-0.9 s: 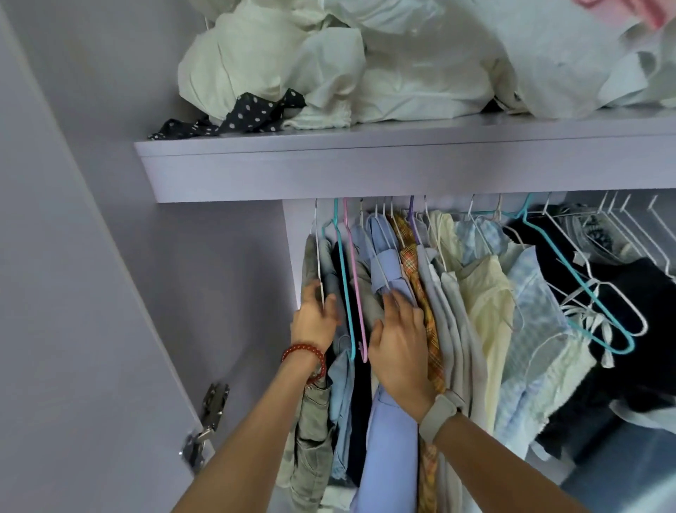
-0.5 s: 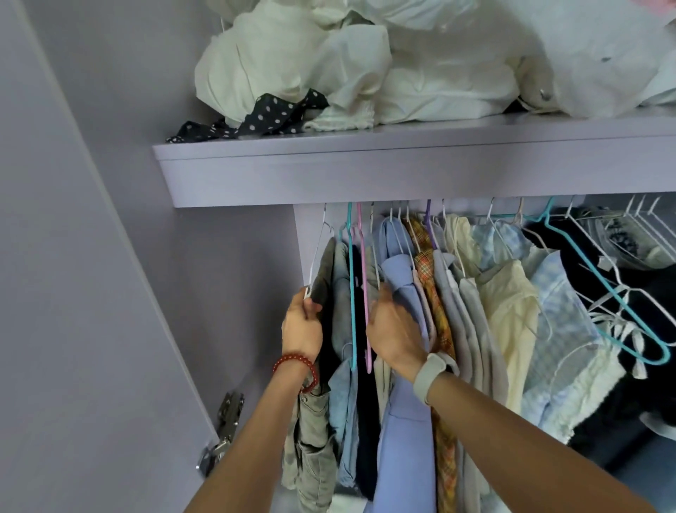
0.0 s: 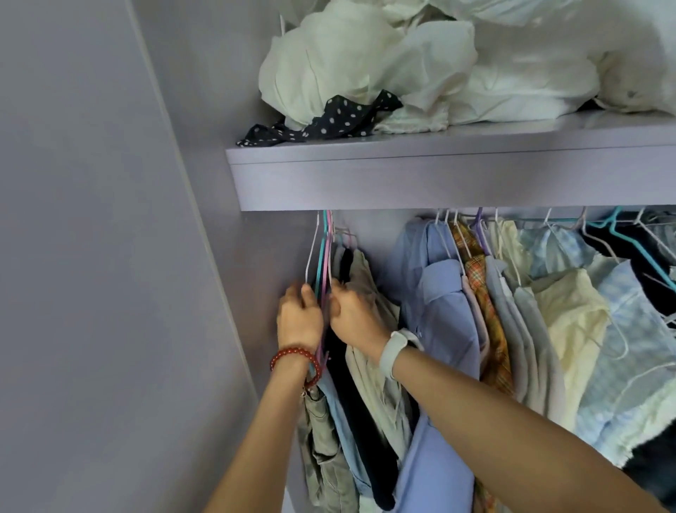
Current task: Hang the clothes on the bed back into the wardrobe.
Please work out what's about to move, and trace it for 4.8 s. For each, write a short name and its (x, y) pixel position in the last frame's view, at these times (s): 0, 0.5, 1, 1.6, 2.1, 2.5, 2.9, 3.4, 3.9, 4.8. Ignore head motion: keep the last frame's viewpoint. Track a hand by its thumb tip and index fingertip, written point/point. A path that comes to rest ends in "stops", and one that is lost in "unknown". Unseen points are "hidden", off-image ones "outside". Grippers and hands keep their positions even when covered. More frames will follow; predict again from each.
bunch of trousers on hangers: (354, 376) (368, 383) (382, 350) stops
bunch of blue, plaid and grey shirts on hangers: (481, 349) (481, 349) (495, 385) (440, 389) (482, 387) (489, 364) stops
bunch of cream and pale blue tops on hangers: (597, 349) (597, 349) (597, 349) (597, 349) (597, 349) (623, 384) (629, 396) (618, 397) (650, 398) (600, 401)
bunch of dark clothes on hangers: (653, 296) (653, 296) (653, 296) (653, 296) (653, 296) (653, 296) (653, 296) (653, 296) outside outside
left hand: (302, 285)/(303, 285) (335, 304)/(315, 285) (471, 317)/(454, 290) (417, 312)/(419, 287) (496, 292)/(472, 266) (600, 296)/(550, 269) (617, 304)/(597, 274) (620, 308)/(592, 270) outside/(629, 246) outside/(673, 284)
right hand: (336, 298)/(329, 290) (455, 298)/(441, 280) (521, 319)/(520, 291) (444, 320)/(448, 294) (653, 334)/(634, 309) outside outside/(661, 313) (646, 313)/(621, 300) outside outside

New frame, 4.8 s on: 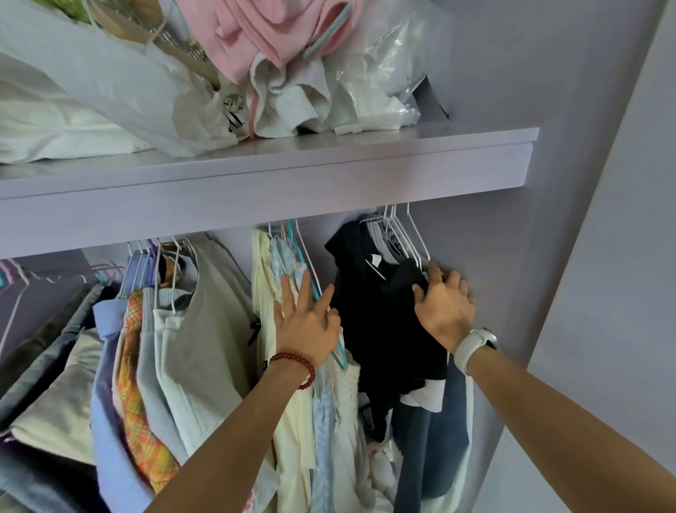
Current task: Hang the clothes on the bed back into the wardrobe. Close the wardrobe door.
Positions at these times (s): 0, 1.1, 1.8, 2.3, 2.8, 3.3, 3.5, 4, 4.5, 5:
plain wardrobe door: (607, 307) (607, 307) hidden (521, 10) (419, 20) (429, 199) stops

